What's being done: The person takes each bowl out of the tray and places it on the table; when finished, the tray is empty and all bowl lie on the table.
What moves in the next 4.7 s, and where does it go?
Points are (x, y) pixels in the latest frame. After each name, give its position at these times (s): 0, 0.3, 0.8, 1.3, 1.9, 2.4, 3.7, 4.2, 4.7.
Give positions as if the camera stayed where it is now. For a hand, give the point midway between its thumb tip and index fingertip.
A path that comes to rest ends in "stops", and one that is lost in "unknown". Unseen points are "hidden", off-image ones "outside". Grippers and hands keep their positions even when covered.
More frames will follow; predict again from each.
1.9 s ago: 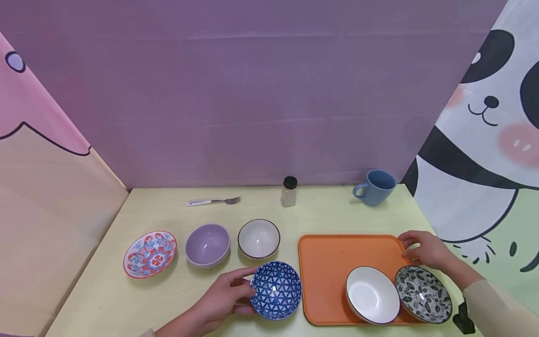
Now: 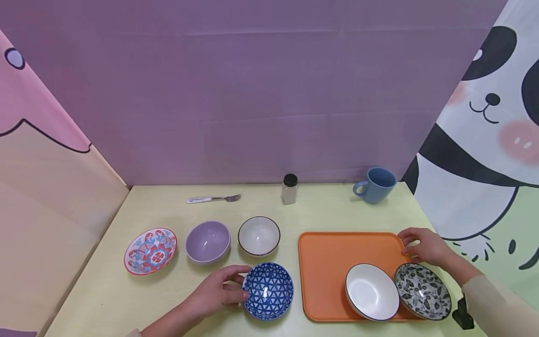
left hand: (244, 278) (242, 268) (267, 253) (300, 258) (331, 271) (341, 277) (347, 286) (348, 283) (341, 280)

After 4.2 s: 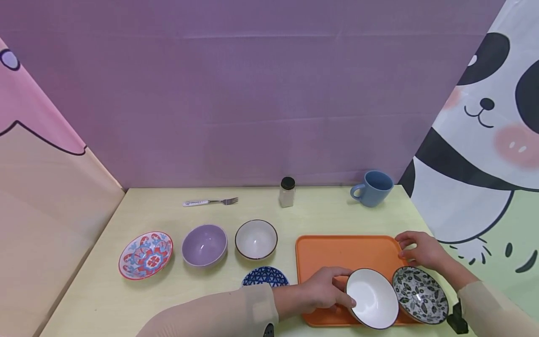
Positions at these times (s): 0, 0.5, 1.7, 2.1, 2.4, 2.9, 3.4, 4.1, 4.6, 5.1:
wide white bowl with dark rim: (372, 299) (366, 298) (344, 284) (326, 274) (312, 268) (285, 259) (256, 261) (218, 279) (206, 297) (206, 303)
left hand: (346, 287) (339, 284) (312, 266) (294, 258) (281, 254) (256, 250) (227, 253) (192, 271) (183, 294) (183, 299)

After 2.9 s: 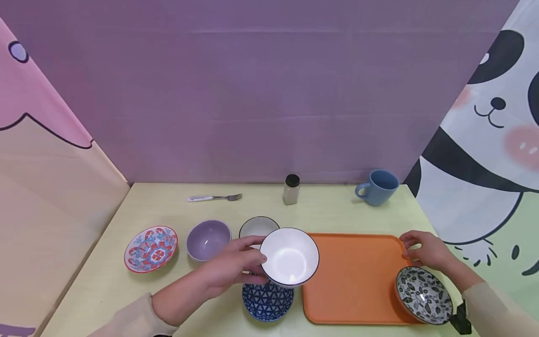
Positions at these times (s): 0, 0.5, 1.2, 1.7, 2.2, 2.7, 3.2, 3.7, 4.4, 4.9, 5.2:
wide white bowl with dark rim: (289, 256) (259, 257) (222, 276) (210, 293) (210, 298) stops
left hand: (260, 247) (231, 249) (196, 266) (188, 288) (187, 294) (187, 293) (189, 291) (187, 290) (183, 279) (203, 257) (238, 251)

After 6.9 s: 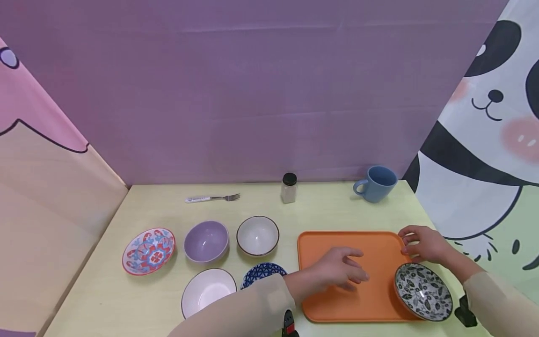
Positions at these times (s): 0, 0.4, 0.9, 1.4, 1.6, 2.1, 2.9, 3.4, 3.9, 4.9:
black-and-white floral bowl: (424, 291) (424, 291) (424, 291) (424, 292) (424, 292) (421, 293) (408, 298) (396, 294) (386, 284) (333, 263)
left hand: (356, 262) (374, 274) (388, 282) (393, 283) (394, 283) (389, 281) (379, 281) (368, 275) (356, 267) (305, 249)

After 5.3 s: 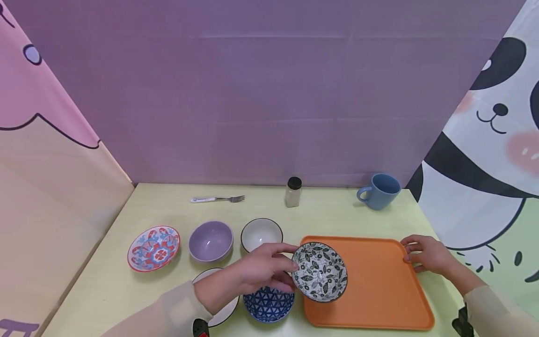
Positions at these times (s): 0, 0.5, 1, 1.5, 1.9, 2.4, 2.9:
black-and-white floral bowl: (319, 271) (286, 263) (255, 260) (222, 260) (196, 264) (171, 271) (150, 288)
left hand: (291, 255) (259, 249) (226, 248) (192, 253) (167, 259) (140, 269) (121, 284)

